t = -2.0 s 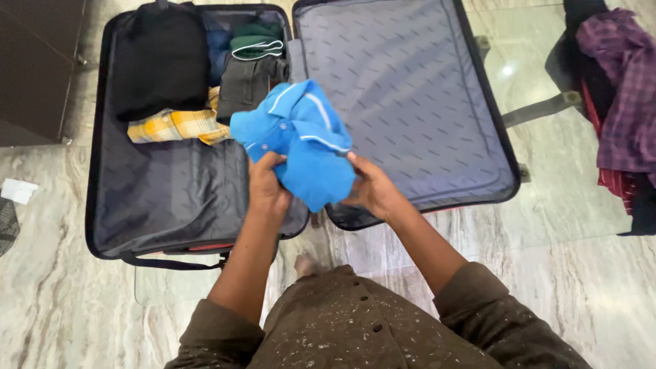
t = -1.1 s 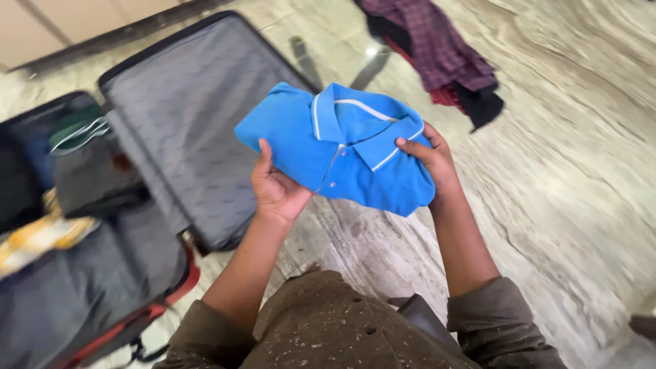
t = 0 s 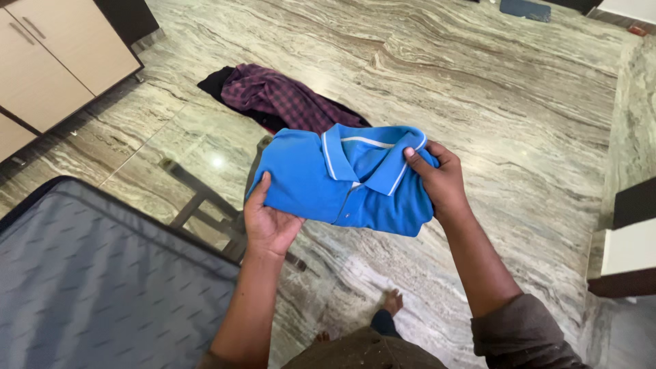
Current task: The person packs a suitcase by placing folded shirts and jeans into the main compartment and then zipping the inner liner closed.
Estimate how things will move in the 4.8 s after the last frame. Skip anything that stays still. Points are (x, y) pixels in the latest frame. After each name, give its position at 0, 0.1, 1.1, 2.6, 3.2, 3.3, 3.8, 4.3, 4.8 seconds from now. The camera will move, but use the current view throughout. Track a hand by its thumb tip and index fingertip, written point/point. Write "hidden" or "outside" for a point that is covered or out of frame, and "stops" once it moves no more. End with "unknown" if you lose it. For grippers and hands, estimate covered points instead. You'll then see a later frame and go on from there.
blue polo shirt: (342, 180) (354, 166) (362, 57) (381, 18) (433, 12) (433, 8) (335, 73) (308, 99) (292, 91)
left hand: (264, 175)/(285, 161) (278, 159)/(296, 147) (332, 75)/(311, 49) (352, 16)/outside outside outside outside (244, 43)/(224, 47) (331, 106)/(316, 96)
right hand: (407, 151)/(406, 144) (415, 139)/(415, 128) (411, 25)/(414, 15) outside outside outside (375, 112)/(365, 125) (362, 123)/(363, 137) (363, 125)/(351, 117)

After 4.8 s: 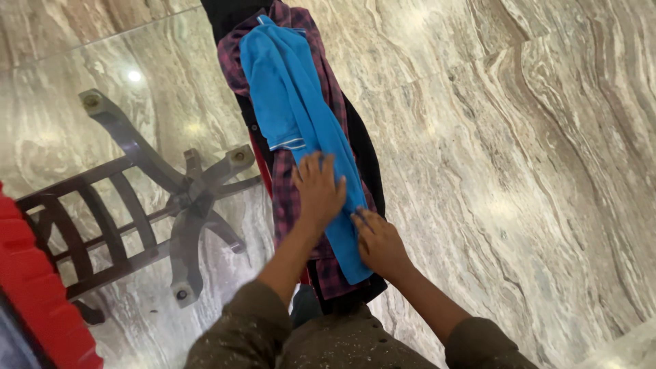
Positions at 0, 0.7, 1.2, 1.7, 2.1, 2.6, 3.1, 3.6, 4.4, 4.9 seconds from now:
blue polo shirt: (302, 123) (323, 123) stops
left hand: (344, 177)/(330, 154) (283, 239)/(277, 231) outside/(204, 364) outside outside outside outside outside outside outside
right hand: (360, 236)/(355, 215) (351, 238)/(346, 230) (282, 289)/(272, 284) outside outside outside outside outside outside outside

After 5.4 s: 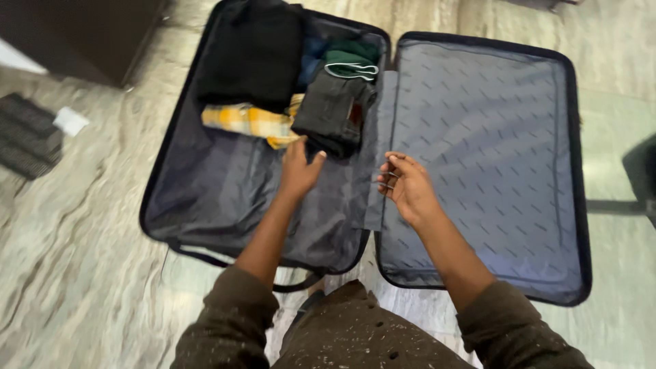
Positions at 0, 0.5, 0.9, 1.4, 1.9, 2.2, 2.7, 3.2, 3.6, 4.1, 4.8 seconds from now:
dark grey jeans: (332, 115) (334, 104) (325, 118) (365, 123) (564, 247) (635, 327) outside outside outside outside outside
left hand: (323, 155)/(304, 137) (327, 118)/(302, 112) (323, 135)/(311, 120) (361, 143)/(345, 122) (535, 314)/(523, 257) (570, 320)/(572, 312) outside/(647, 350) outside outside outside outside
right hand: (395, 159)/(390, 158) (442, 177)/(436, 175) (441, 184)/(435, 181) (444, 206)/(412, 210) outside/(643, 287) outside outside outside outside outside outside

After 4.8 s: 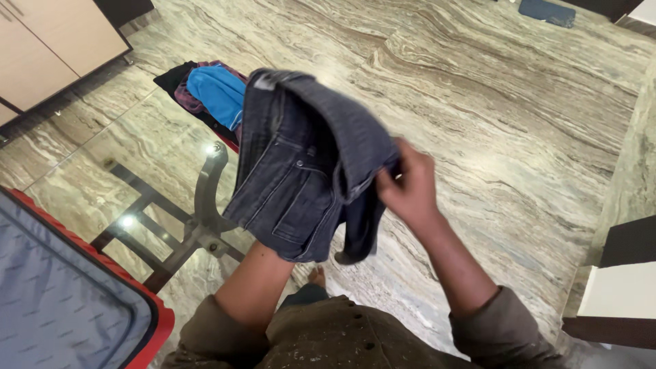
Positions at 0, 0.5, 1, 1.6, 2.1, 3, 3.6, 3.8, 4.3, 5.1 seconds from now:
dark grey jeans: (308, 164) (364, 96) (353, 13) (361, 2) (314, 50) (254, 91) (266, 99) stops
left hand: (290, 156)/(312, 138) (246, 155)/(302, 138) (254, 91)/(267, 80) outside outside (247, 79)/(237, 66) (283, 140)/(265, 133) (263, 136)/(258, 138) (225, 160)/(231, 153) outside
right hand: (381, 167)/(377, 145) (445, 40)/(451, 24) outside outside/(382, 3) (360, 140)/(351, 144) (319, 151)/(324, 145) (313, 121)/(316, 109) (303, 102)/(303, 97) (264, 100)/(257, 101) (102, 250)/(101, 257)

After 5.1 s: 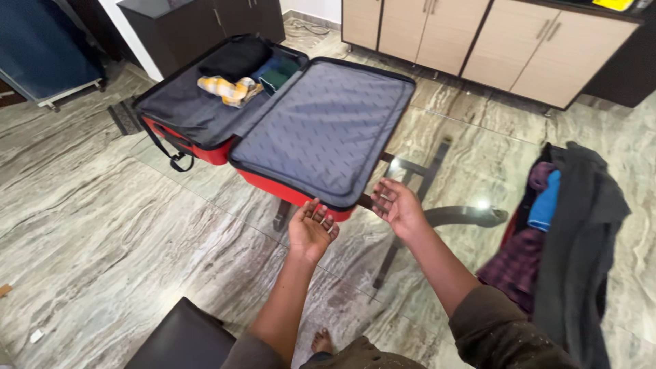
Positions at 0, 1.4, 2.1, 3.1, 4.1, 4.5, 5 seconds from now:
black zip-up sweatshirt: (236, 58) (236, 58) (236, 58) (236, 58) (228, 59) (208, 45) (192, 46)
left hand: (306, 204)/(316, 202) (168, 198)/(189, 188) (135, 149)/(153, 146) (175, 107)/(187, 109) (204, 61)/(207, 74) (196, 55)/(196, 52) (169, 55)/(178, 54)
right hand: (390, 181)/(384, 182) (259, 138)/(254, 141) (207, 118)/(201, 120) (236, 87)/(233, 88) (230, 85)/(229, 87) (228, 85)/(227, 86) (219, 73)/(217, 82)

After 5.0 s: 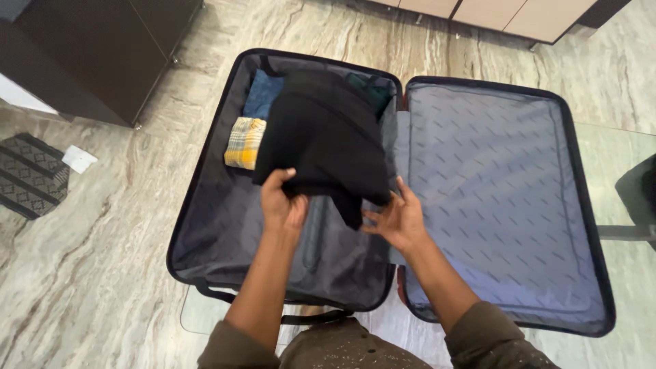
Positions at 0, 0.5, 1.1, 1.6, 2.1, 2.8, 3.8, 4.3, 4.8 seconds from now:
black zip-up sweatshirt: (324, 138) (481, 213) (629, 289) (642, 301) outside outside outside outside outside
left hand: (292, 171)/(294, 156) (447, 286)/(444, 241) (632, 323)/(595, 278) (646, 314)/(628, 266) outside outside outside outside outside
right hand: (399, 181)/(371, 184) (571, 240)/(527, 226) outside outside outside outside outside outside outside

